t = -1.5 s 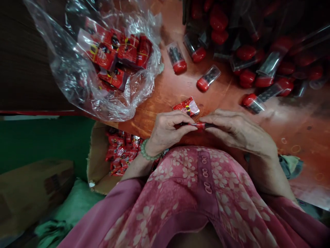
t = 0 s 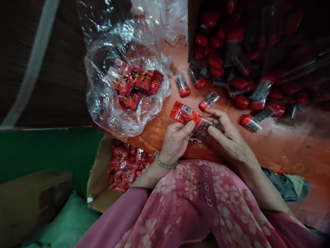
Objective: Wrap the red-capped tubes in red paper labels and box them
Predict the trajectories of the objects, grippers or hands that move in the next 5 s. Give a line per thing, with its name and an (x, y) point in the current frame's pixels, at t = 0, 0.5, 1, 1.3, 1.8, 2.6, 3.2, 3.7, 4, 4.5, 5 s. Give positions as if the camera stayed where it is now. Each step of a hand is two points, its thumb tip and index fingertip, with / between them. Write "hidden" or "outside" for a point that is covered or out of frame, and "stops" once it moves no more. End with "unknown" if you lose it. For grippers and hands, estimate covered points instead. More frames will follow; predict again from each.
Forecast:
clear tube with red cap: (203, 125) (200, 124) (197, 124) (192, 122) (187, 126) hidden hidden hidden hidden hidden hidden
red printed label sleeve: (185, 114) (183, 115) (185, 116) (183, 116) (185, 124) hidden hidden hidden hidden hidden hidden
clear tube with red cap: (209, 101) (209, 101) (209, 101) (209, 101) (209, 101) (209, 101) (209, 101) (209, 101) (209, 101) (207, 102) (211, 148)
red printed label sleeve: hidden hidden hidden hidden hidden (194, 138) (194, 140) (194, 145) (198, 149) (192, 146) (191, 149)
left hand: (198, 122)/(194, 129) (194, 122)/(195, 121) (197, 123)/(193, 122) (192, 121)/(197, 125) (192, 131)/(197, 132) unknown
right hand: (208, 129)/(204, 114) (200, 129)/(199, 114) (201, 132)/(203, 124) (198, 131)/(202, 125) (194, 137)/(200, 130) (202, 144)/(198, 142) (199, 150)/(198, 142) (200, 153)/(198, 153) (208, 137)/(203, 137) (208, 105)/(205, 100) (212, 154)/(203, 146)

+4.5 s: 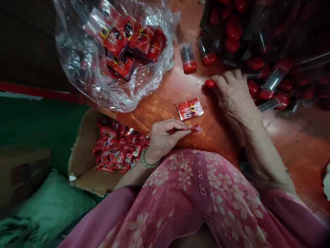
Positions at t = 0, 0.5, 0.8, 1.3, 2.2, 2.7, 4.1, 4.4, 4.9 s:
clear tube with red cap: (214, 82) (217, 129) (211, 137) (209, 135) (208, 138) (212, 138) (200, 133) (196, 129) (193, 127)
red printed label sleeve: (192, 128) (192, 131) (193, 136) (191, 135) (195, 140) (198, 140) (181, 118) (182, 116) (179, 112)
left hand: (191, 130)/(189, 131) (197, 134)/(193, 133) (200, 139)/(197, 139) (201, 141)/(199, 137) (205, 144)/(196, 147) (208, 144)/(201, 144) (198, 133)/(201, 130) (198, 132)/(200, 123) (195, 126)/(198, 123)
right hand: (215, 86)/(211, 80) (217, 137)/(206, 128) (211, 143)/(200, 137) (206, 140)/(197, 139) (202, 149)/(202, 137) (216, 142)/(212, 136) (202, 141)/(199, 133) (193, 140)/(192, 136) (189, 138)/(189, 135)

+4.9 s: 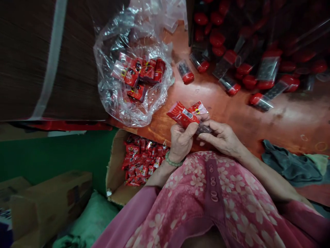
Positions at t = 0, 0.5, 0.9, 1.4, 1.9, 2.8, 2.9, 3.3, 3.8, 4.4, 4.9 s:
clear tube with red cap: (200, 126) (196, 122) (196, 120) (171, 137) hidden hidden hidden hidden hidden hidden hidden
red printed label sleeve: (183, 115) (185, 111) (194, 117) (170, 136) hidden hidden hidden hidden hidden hidden hidden
clear tube with red cap: (229, 83) (229, 83) (229, 83) (229, 83) (229, 83) (227, 84) (226, 84) (236, 92) (236, 102) (224, 115) (218, 116)
red printed label sleeve: hidden hidden hidden hidden (194, 113) (200, 110) (201, 110) (200, 109) (201, 112) (198, 120) (198, 122)
left hand: (198, 122)/(203, 121) (189, 120)/(196, 124) (197, 127)/(202, 130) (175, 140)/(179, 138) (148, 149)/(142, 141) (201, 115)/(201, 114) (200, 115)/(200, 111) (202, 114)/(202, 117) (201, 113)/(199, 115) (209, 122)/(205, 121) (212, 124)/(211, 120)
right hand: (198, 136)/(198, 135) (196, 133)/(201, 127) (195, 135)/(205, 127) (183, 155)/(189, 142) (203, 118)/(198, 112) (222, 90)/(223, 80) (224, 88)/(221, 80) (233, 95)/(237, 76) (236, 106)/(245, 93) (228, 121)/(229, 110) (220, 119)/(221, 111)

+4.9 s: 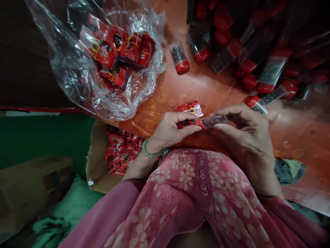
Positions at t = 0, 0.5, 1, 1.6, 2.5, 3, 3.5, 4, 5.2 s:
clear tube with red cap: (211, 122) (213, 124) (221, 134) (216, 142) (203, 125) (203, 119) (199, 110) (186, 101) hidden
red printed label sleeve: (190, 123) (194, 122) (192, 121) (189, 113) (180, 108) (183, 104) (184, 101) (185, 99) hidden
left hand: (204, 129)/(203, 124) (209, 128)/(203, 131) (197, 138)/(198, 117) (204, 128)/(208, 118) (203, 113)/(205, 115) (205, 112)/(207, 113) (194, 103)/(202, 107) (187, 97)/(206, 99) (117, 155)/(98, 145)
right hand: (214, 126)/(216, 116) (214, 128)/(217, 122) (217, 132)/(221, 123) (209, 138)/(207, 131) (201, 129)/(196, 124) (199, 124)/(196, 116) (199, 120)/(196, 119) (194, 117)/(196, 108) (196, 120)/(193, 113)

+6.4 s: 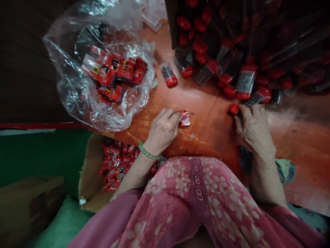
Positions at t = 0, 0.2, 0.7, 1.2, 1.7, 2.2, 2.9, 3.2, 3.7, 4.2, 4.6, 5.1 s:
clear tube with red cap: (239, 110) (237, 112) (205, 135) (211, 134) (206, 141) (198, 139) (203, 135) (202, 133) (202, 141) (197, 140) (189, 143) (185, 139)
red printed label sleeve: (183, 118) (182, 118) (187, 136) (189, 137) (193, 141) (188, 142) (187, 132) (185, 126) (182, 130) (180, 133) (177, 133) (173, 130)
left hand: (181, 118)/(181, 118) (182, 118)/(178, 122) (189, 136)/(186, 137) (192, 140)/(187, 139) (193, 142)/(192, 142) (194, 149)/(192, 149) (190, 143)/(191, 134) (197, 135)/(193, 132) (193, 137)/(192, 133) (188, 140)/(189, 131) (191, 139)/(191, 129) (187, 134)/(191, 129)
right hand: (235, 116)/(236, 107) (231, 117)/(229, 110) (206, 141)/(197, 134) (210, 138)/(203, 132) (204, 144)/(195, 143) (198, 142)/(190, 141) (202, 136)/(198, 128) (201, 137)/(198, 124) (205, 143)/(201, 130) (200, 143)/(198, 133) (196, 145)/(199, 138) (192, 143)/(196, 136)

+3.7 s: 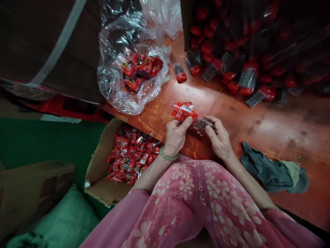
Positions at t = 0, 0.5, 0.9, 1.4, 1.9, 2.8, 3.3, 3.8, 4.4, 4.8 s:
clear tube with red cap: (201, 124) (197, 122) (190, 121) (187, 119) (182, 115) (186, 119) (115, 145) hidden hidden hidden
red printed label sleeve: (185, 113) (182, 115) (179, 115) (176, 113) (178, 111) (185, 118) (114, 145) hidden hidden hidden
red printed label sleeve: hidden hidden hidden hidden hidden (179, 108) (179, 108) (183, 107) (185, 105) (187, 107)
clear tube with red cap: (260, 96) (260, 96) (260, 96) (260, 96) (260, 96) (260, 96) (260, 96) (260, 96) (258, 97) (266, 101)
left hand: (193, 117)/(194, 119) (188, 116)/(190, 116) (190, 114)/(193, 112) (187, 112)/(192, 114) (189, 113)/(195, 112) (192, 121)/(203, 123) (131, 144)/(132, 142) (182, 121)/(184, 108) (185, 113)/(188, 113) (188, 111)/(190, 112)
right hand: (204, 126)/(202, 118) (199, 126)/(200, 120) (195, 127)/(199, 123) (192, 127)/(197, 122) (189, 122)/(194, 121) (190, 127)/(197, 125) (189, 124)/(190, 119) (191, 117)/(185, 114) (235, 101)/(246, 98) (254, 97)/(269, 97)

